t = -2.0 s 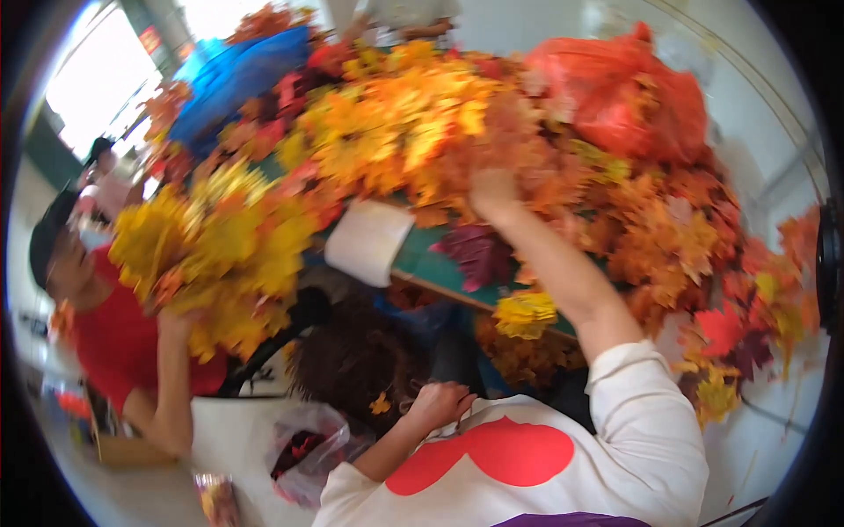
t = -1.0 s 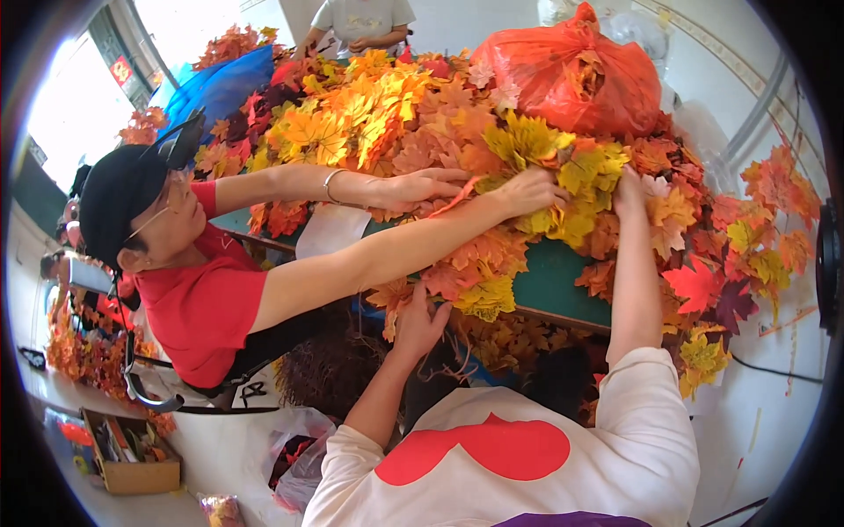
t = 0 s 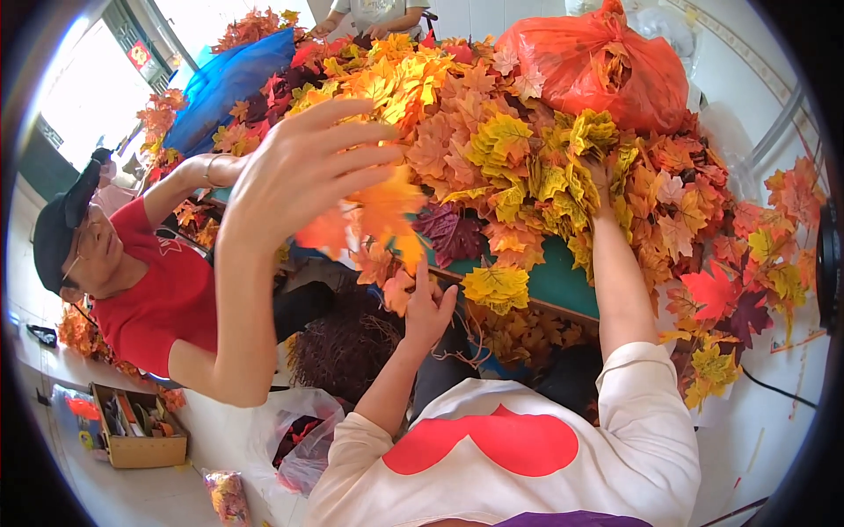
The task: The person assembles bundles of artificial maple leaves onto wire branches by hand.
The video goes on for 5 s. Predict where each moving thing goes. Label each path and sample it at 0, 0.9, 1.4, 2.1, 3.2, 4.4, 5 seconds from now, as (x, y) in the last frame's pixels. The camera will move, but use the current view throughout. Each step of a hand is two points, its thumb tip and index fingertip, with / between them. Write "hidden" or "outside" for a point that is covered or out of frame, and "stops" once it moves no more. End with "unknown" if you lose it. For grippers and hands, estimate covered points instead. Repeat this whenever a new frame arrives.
light brown wire branch: (462, 345) (462, 361) (458, 355) (454, 359) (463, 374) (469, 372) (512, 389)
bunch of yellow-green maple leaves: (554, 178) (592, 189) (590, 175) (591, 172) (593, 177) (617, 190) (628, 198)
bunch of red-orange maple leaves: hidden hidden hidden (693, 233) (693, 233) (693, 233) (743, 240)
left hand: (451, 290)/(418, 253) (455, 308)/(432, 266) (448, 309)/(426, 270) (443, 313)/(426, 275) (456, 328)/(445, 293) (447, 339)/(440, 305) (502, 355)/(505, 323)
right hand: (583, 146)/(575, 138) (462, 216)/(451, 161) (510, 170)/(506, 126) (517, 169)/(519, 140) (543, 162)/(569, 135) (555, 128)/(567, 101) (746, 261)/(750, 248)

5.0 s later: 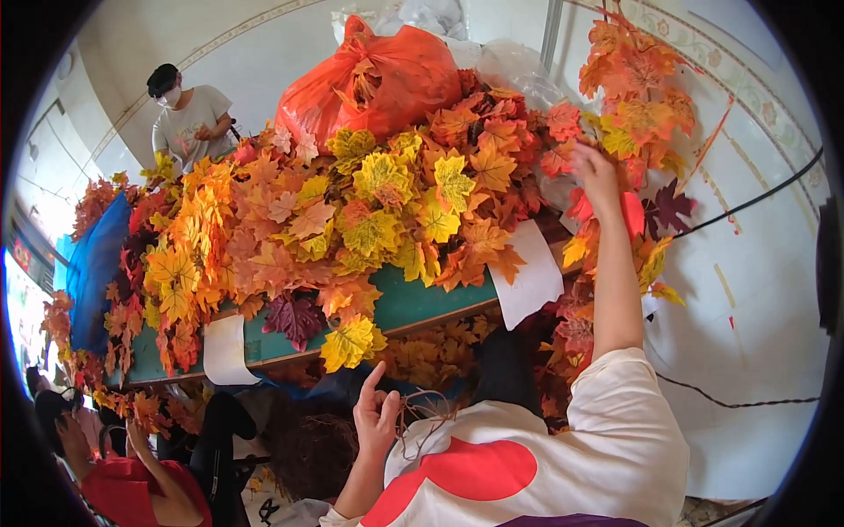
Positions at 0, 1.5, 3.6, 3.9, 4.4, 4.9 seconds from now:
light brown wire branch: (425, 415) (411, 418) (406, 415) (405, 412) (401, 414) (409, 416)
bunch of red-orange maple leaves: (562, 142) (500, 140) (532, 136) (519, 146) (511, 168) (511, 168)
bunch of orange maple leaves: (485, 237) (485, 237) (485, 237) (485, 237) (478, 246) (444, 205)
left hand: (395, 394)/(380, 367) (382, 395)/(368, 370) (379, 397)/(365, 374) (376, 392)/(363, 369) (353, 391)/(343, 366) (364, 392)/(357, 366)
right hand: (582, 156)/(581, 142) (407, 188)/(413, 147) (526, 117)/(521, 114) (521, 184)/(522, 163) (502, 240)/(510, 230) (457, 228)/(457, 222)

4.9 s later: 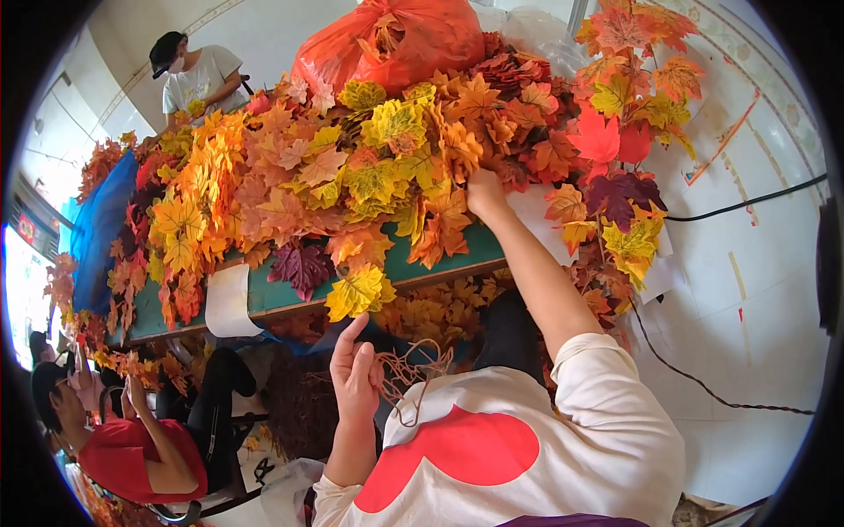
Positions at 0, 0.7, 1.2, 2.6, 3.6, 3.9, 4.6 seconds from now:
light brown wire branch: (413, 373) (405, 356) (379, 360) (405, 433) (416, 363) (364, 392) (369, 401)
left hand: (368, 345)/(362, 317) (349, 322)/(353, 301) (344, 341)/(339, 318) outside (396, 367)/(409, 373) (326, 378)/(335, 379) (252, 412)/(264, 406)
right hand: (472, 185)/(472, 180) (490, 178)/(486, 166) (383, 346)/(391, 341) (503, 329)/(522, 334) (381, 316)/(374, 333) (429, 373)/(426, 391) (441, 378)/(442, 388)

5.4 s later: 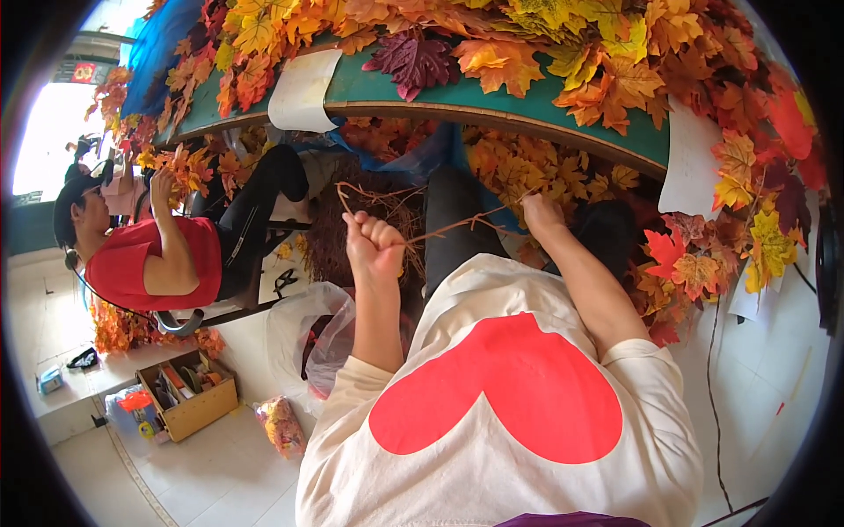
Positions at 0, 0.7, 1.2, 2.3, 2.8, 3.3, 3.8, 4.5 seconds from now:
light brown wire branch: (455, 227) (375, 259) (390, 246) (264, 231) (168, 306) (214, 282) (443, 196) (447, 241)
left hand: (340, 214)/(358, 222) (269, 259)/(285, 253) (293, 255)/(311, 251) (179, 233)/(200, 251) unknown
right hand: (531, 205)/(530, 207) (590, 177)/(583, 187) (520, 208)/(520, 215) (459, 196)/(451, 200) (394, 197)/(402, 213) (391, 157)/(384, 164) (433, 143)/(420, 150) (508, 227)/(496, 240)

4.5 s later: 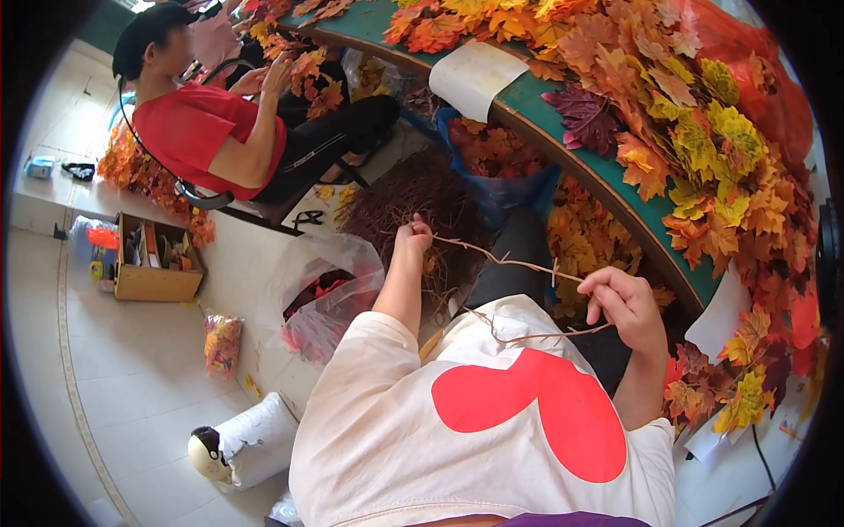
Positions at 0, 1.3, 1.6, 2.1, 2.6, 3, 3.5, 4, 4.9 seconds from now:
light brown wire branch: (547, 273) (494, 245) (500, 246) (507, 247) (499, 265) (515, 244) (496, 222) (500, 211) (501, 212)
dark brown wire branch bundle: (417, 224) (448, 193) (452, 196) (456, 206) (402, 202) (414, 190) (463, 219) (460, 243) (463, 244)
left hand: (413, 220)/(418, 213) (442, 191)/(460, 183) (444, 199)/(466, 191) (455, 206)/(467, 190) (391, 207)/(392, 197) (401, 218)/(400, 197) (432, 253)/(438, 224) (450, 254)/(449, 234) (452, 254)/(449, 237)
right hand: (601, 289)/(585, 293) (504, 253)/(501, 247) (514, 254)/(511, 245) (522, 256)/(519, 246) (525, 272)/(524, 263) (529, 263)/(520, 251) (485, 211)/(471, 210) (484, 219)/(481, 220) (480, 223)/(479, 226)

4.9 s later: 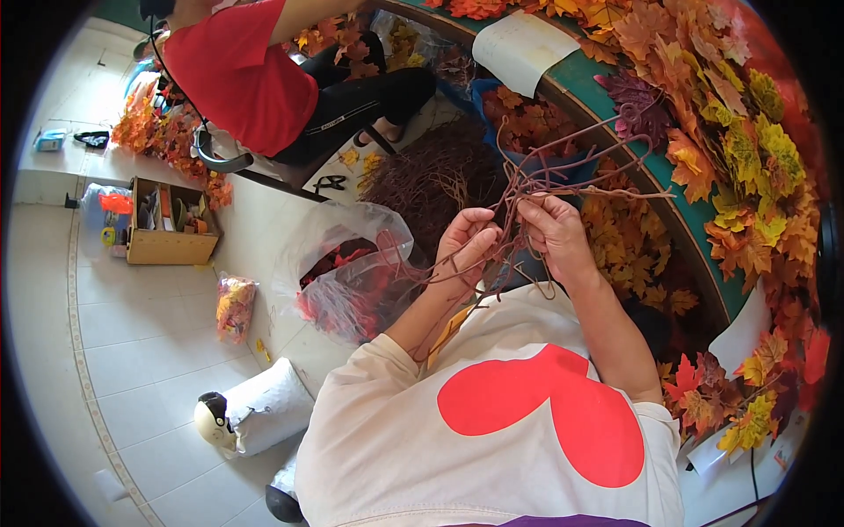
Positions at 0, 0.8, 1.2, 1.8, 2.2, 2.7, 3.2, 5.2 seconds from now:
light brown wire branch: (547, 195) (551, 203) (551, 204) (549, 210) (553, 211) (556, 214) (557, 217) (543, 246)
dark brown wire branch bundle: (504, 224) (502, 223) (502, 222) (500, 226) (501, 227) (499, 223) (500, 220) (473, 226)
left hand: (491, 233)/(488, 214) (472, 221)/(471, 202) (452, 212)/(454, 194) (453, 223)/(451, 202) (450, 223)/(454, 199) (441, 214)/(445, 189) (444, 205)/(445, 185) (304, 181)/(302, 180)
right hand: (524, 203)/(522, 207) (528, 209)/(525, 209) (529, 211)/(526, 210) (532, 210)/(531, 212) (535, 212)/(531, 211) (534, 213)/(533, 214) (537, 213)/(538, 215) (557, 234)/(555, 237)

